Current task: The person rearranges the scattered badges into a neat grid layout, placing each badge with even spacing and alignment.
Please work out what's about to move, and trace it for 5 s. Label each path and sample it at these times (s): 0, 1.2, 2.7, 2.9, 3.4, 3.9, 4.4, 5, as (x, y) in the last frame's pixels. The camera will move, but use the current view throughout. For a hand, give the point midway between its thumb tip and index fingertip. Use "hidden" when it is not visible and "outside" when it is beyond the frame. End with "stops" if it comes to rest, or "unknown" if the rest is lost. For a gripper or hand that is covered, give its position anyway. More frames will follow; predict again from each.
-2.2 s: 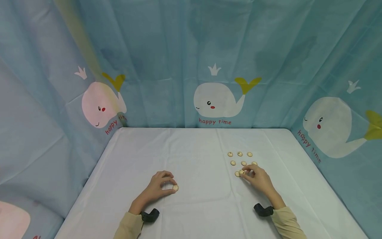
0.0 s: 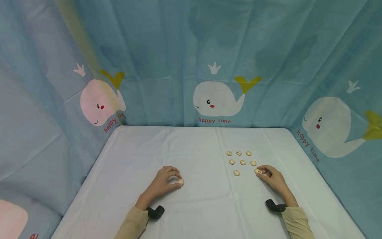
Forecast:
round gold badge: (181, 182) (212, 178) (243, 174) (244, 175) (246, 174) (247, 174) (248, 174) hidden
left hand: (177, 184) (209, 180) (241, 176) (243, 176) (245, 176) stops

